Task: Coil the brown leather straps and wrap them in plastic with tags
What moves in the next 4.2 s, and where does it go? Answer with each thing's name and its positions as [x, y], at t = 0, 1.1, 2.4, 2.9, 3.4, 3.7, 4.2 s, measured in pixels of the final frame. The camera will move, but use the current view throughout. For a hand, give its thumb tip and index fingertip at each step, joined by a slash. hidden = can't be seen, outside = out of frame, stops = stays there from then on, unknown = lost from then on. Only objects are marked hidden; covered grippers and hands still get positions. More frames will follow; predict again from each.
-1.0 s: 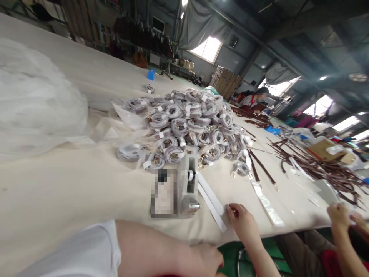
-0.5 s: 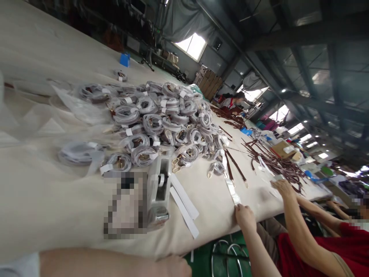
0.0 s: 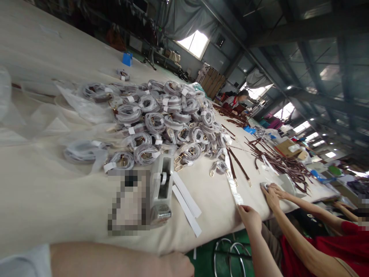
clear plastic sleeve: [234, 187] [236, 195] [203, 228] [214, 225] [201, 264] outside outside
left hand: outside outside [208, 258]/[206, 273] unknown
right hand: [239, 204]/[239, 209] [239, 214]/[240, 218] unknown

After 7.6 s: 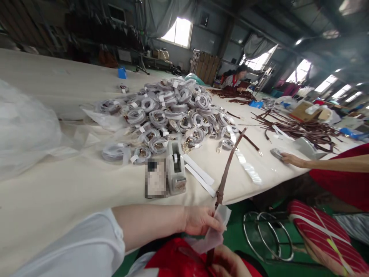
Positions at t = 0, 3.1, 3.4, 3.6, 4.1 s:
clear plastic sleeve: [212, 233] [217, 244] [221, 245] [219, 246] [212, 244]
brown leather strap: [221, 192] hidden hidden [295, 225] [272, 225]
left hand: [225, 231]/[223, 232] [216, 255]/[210, 247] [223, 262]/[218, 252] [224, 259]/[223, 255] [227, 253]/[219, 253]

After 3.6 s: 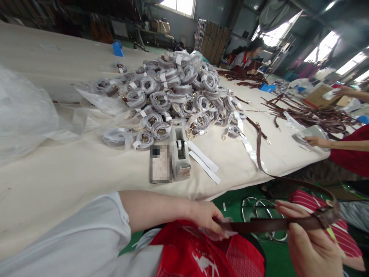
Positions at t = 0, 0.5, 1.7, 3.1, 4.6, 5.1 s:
clear plastic sleeve: [222, 228] [215, 227] [215, 223] [216, 229] [214, 224] [227, 223]
brown leather strap: [317, 221] [287, 218] [271, 212] [270, 225] hidden [266, 209]
left hand: [227, 240]/[225, 235] [231, 236]/[221, 234] [233, 229]/[225, 229] [231, 237]/[223, 233] [233, 230]/[227, 226] [231, 229]/[223, 229]
right hand: [289, 222]/[282, 211] [256, 225]/[253, 217] [261, 214]/[256, 205] [265, 228]/[261, 218] unknown

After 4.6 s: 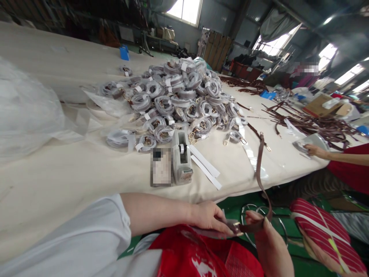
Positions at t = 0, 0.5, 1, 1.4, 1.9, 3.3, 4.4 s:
clear plastic sleeve: [214, 231] [228, 230] [228, 222] [223, 227] [228, 228] [246, 213] [202, 198]
brown leather strap: hidden [268, 217] [258, 215] [251, 213] [252, 216] [290, 209] [214, 185]
left hand: [235, 238]/[228, 233] [232, 237]/[224, 236] [230, 227]/[219, 231] [232, 231]/[224, 238] [236, 230]/[229, 241] [245, 216]/[244, 229] [214, 175]/[241, 195]

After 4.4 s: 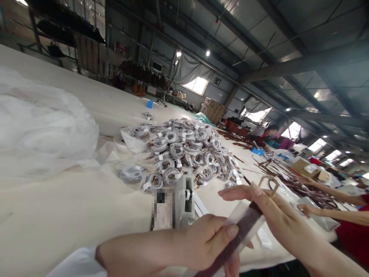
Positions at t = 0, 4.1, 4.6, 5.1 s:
clear plastic sleeve: [228, 246] [229, 265] [229, 270] outside
brown leather strap: [236, 235] [227, 265] [229, 270] outside
left hand: [237, 225]/[254, 251] [233, 261]/outside [240, 246]/[242, 276] outside

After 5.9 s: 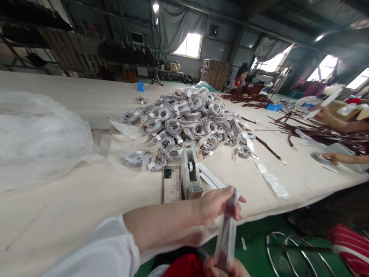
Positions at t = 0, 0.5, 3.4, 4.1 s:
clear plastic sleeve: [228, 231] [246, 253] [243, 268] [245, 230]
brown leather strap: [228, 231] [248, 258] [243, 268] [245, 230]
left hand: [234, 189]/[245, 206] [250, 224]/[239, 258] outside/[256, 260] [235, 205]/[234, 213]
right hand: [212, 264]/[207, 267] [263, 245]/[259, 227] outside/[244, 273] [245, 242]/[242, 264]

